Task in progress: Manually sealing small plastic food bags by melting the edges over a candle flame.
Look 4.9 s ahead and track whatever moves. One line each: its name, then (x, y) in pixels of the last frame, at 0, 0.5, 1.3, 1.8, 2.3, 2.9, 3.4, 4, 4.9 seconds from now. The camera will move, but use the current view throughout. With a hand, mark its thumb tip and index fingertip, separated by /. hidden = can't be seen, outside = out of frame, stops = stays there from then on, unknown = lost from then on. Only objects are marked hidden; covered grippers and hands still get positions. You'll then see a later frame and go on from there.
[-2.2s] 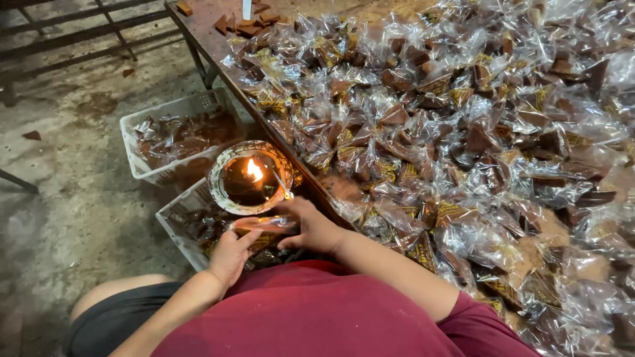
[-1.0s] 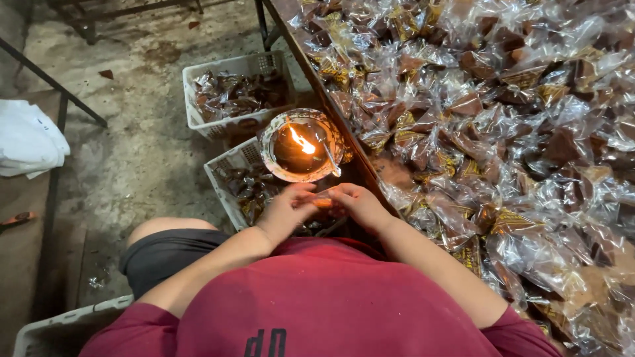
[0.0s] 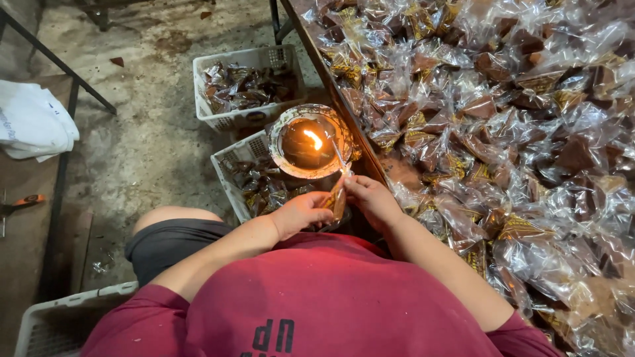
clear plastic bag with brown wedge: (336, 201) (307, 213) (329, 206) hidden hidden hidden hidden hidden hidden
clear plastic bag with brown wedge: hidden hidden hidden (431, 154) (429, 156) (360, 166) (315, 198) (313, 200) (319, 198)
left hand: (335, 216)/(336, 199) (306, 199)/(297, 195) (312, 197)/(317, 191) (312, 201)/(316, 197) (313, 204)/(317, 198) (311, 192)/(318, 181) (319, 197)/(313, 188) (319, 198)/(312, 188) (303, 190)/(301, 189)
right hand: (341, 180)/(339, 182) (355, 177)/(364, 165) (346, 188)/(344, 183) (427, 175)/(451, 147) (416, 172)/(435, 147) (345, 185)/(361, 160) (334, 189)/(336, 185) (326, 200)/(321, 191) (338, 188)/(346, 194)

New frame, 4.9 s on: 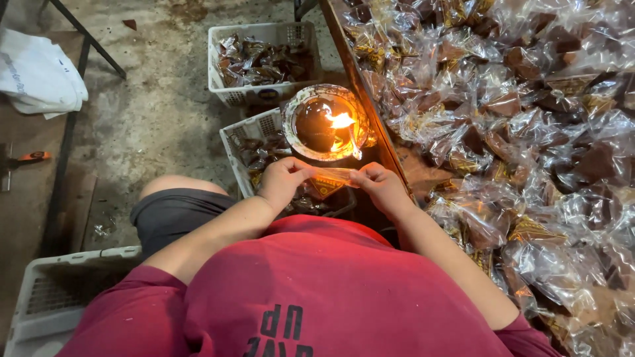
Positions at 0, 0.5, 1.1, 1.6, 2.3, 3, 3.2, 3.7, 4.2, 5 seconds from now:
clear plastic bag with brown wedge: (328, 182) (332, 194) (326, 147) (342, 179) (306, 189) hidden hidden hidden hidden hidden
clear plastic bag with brown wedge: hidden hidden (444, 151) (444, 151) (443, 152) (328, 199) (332, 184) (334, 194) (319, 182) (322, 186)
left hand: (313, 172)/(311, 171) (341, 207)/(336, 197) (330, 150)/(335, 161) (341, 197)/(343, 191) (312, 179)/(288, 169) (328, 192)/(333, 180) (324, 188)/(323, 168) (326, 188)/(324, 187) (315, 169)/(315, 167) (327, 191)/(318, 169)
right hand: (349, 173)/(356, 181) (350, 175)/(347, 158) (385, 153)/(375, 147) (354, 169)/(352, 169) (419, 149)/(437, 143) (343, 202)/(345, 201) (366, 159)/(369, 144) (347, 175)/(355, 151) (346, 173)/(350, 171) (340, 186)/(335, 179)

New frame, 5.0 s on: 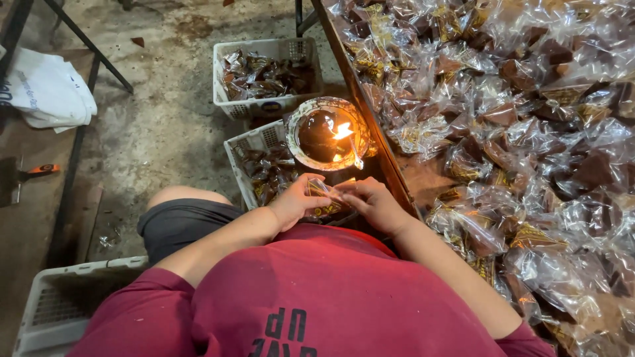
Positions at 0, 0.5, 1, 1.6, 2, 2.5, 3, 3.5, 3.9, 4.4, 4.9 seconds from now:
clear plastic bag with brown wedge: (326, 196) (332, 193) (341, 196) (347, 196) (339, 170) (350, 188) (336, 216) hidden hidden hidden hidden
left hand: (331, 202)/(321, 180) (328, 199)/(319, 179) (328, 185)/(329, 187) (348, 210)/(340, 195) (345, 173)/(344, 180) (353, 195)/(357, 197) (341, 207)/(337, 193) (279, 191)/(278, 191) (278, 186)/(284, 190) (275, 180)/(280, 184) (267, 183)/(273, 188)
right hand: (344, 196)/(339, 189) (356, 180)/(354, 183) (360, 176)/(391, 143) (357, 186)/(362, 195) (394, 159)/(390, 159) (360, 173)/(356, 166) (346, 194)/(353, 195) (394, 199)/(421, 165) (398, 232)/(413, 217) (409, 220)/(423, 205) (409, 219)/(419, 203)

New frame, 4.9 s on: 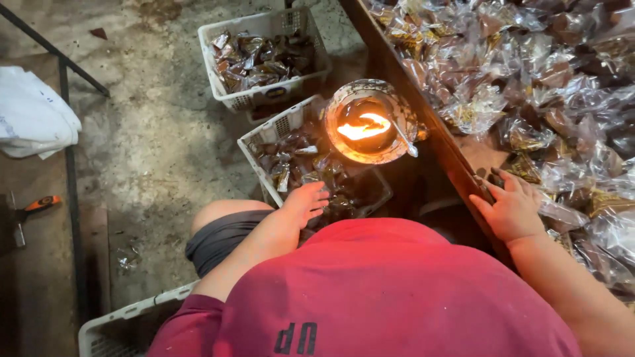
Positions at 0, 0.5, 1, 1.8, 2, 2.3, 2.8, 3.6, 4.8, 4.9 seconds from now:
clear plastic bag with brown wedge: (525, 135) (525, 135) (518, 138) (350, 202) (348, 195) (344, 193) (356, 196) (346, 210) (355, 200) (356, 202)
left hand: (321, 184)/(322, 186) (325, 190)/(324, 192) (323, 190)/(320, 189) (352, 209)/(354, 196) (350, 204)/(342, 172) (349, 197)/(344, 176) (351, 202)/(351, 183) (346, 200)/(341, 172) (340, 192)/(338, 184) (339, 200)/(344, 180)
right hand: (473, 199)/(479, 180) (473, 195)/(484, 184) (495, 152)/(533, 139) (381, 197)/(382, 194) (373, 194)/(371, 188) (362, 199)/(369, 187) (364, 203)/(366, 195) (356, 214)/(361, 210) (373, 191)/(381, 202) (364, 197)/(366, 208)

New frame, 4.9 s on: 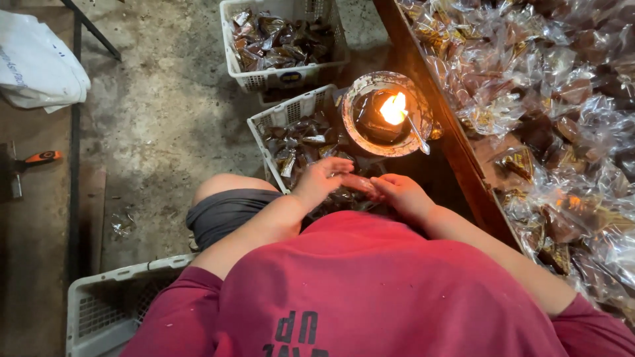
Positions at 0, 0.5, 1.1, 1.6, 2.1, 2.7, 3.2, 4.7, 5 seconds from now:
clear plastic bag with brown wedge: (359, 184) (362, 188) (376, 167) (345, 183) hidden hidden hidden hidden hidden
clear plastic bag with brown wedge: (517, 162) (517, 162) (517, 162) (517, 162) (529, 158) (360, 188) (354, 188) (356, 170) (360, 196)
left hand: (342, 180)/(350, 160) (364, 198)/(372, 188) (354, 189)/(358, 190) (344, 172)/(339, 165) (343, 178)/(338, 170) (352, 191)/(357, 175) (353, 177)/(352, 179) (348, 173)/(351, 162) (346, 177)/(355, 162)
right hand: (367, 181)/(368, 192) (360, 170)/(363, 174) (376, 140)/(373, 148) (385, 160)/(393, 165) (524, 151)/(534, 144) (374, 190)/(386, 156) (360, 193)/(366, 176) (362, 171)/(365, 176) (360, 182)/(364, 191)

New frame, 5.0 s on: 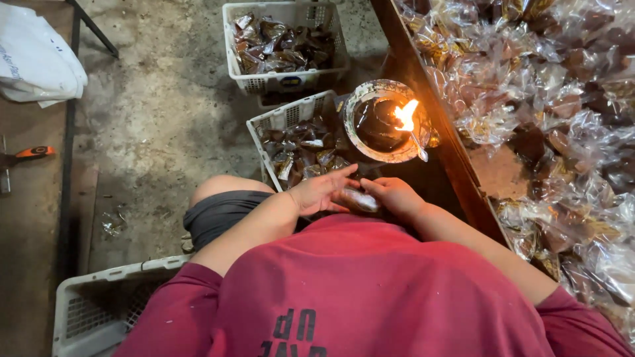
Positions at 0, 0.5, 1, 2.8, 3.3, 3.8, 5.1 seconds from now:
clear plastic bag with brown wedge: hidden hidden hidden (540, 121) (565, 138) (551, 131) (411, 191)
left hand: (346, 181)/(355, 166) (317, 168)/(309, 164) (325, 173)/(319, 170) unknown
right hand: (359, 186)/(363, 195) (491, 186)/(498, 172) (555, 220)/(594, 213) (542, 139)/(554, 131) (596, 134)/(584, 133) (604, 135)/(588, 140) (432, 170)/(428, 158)

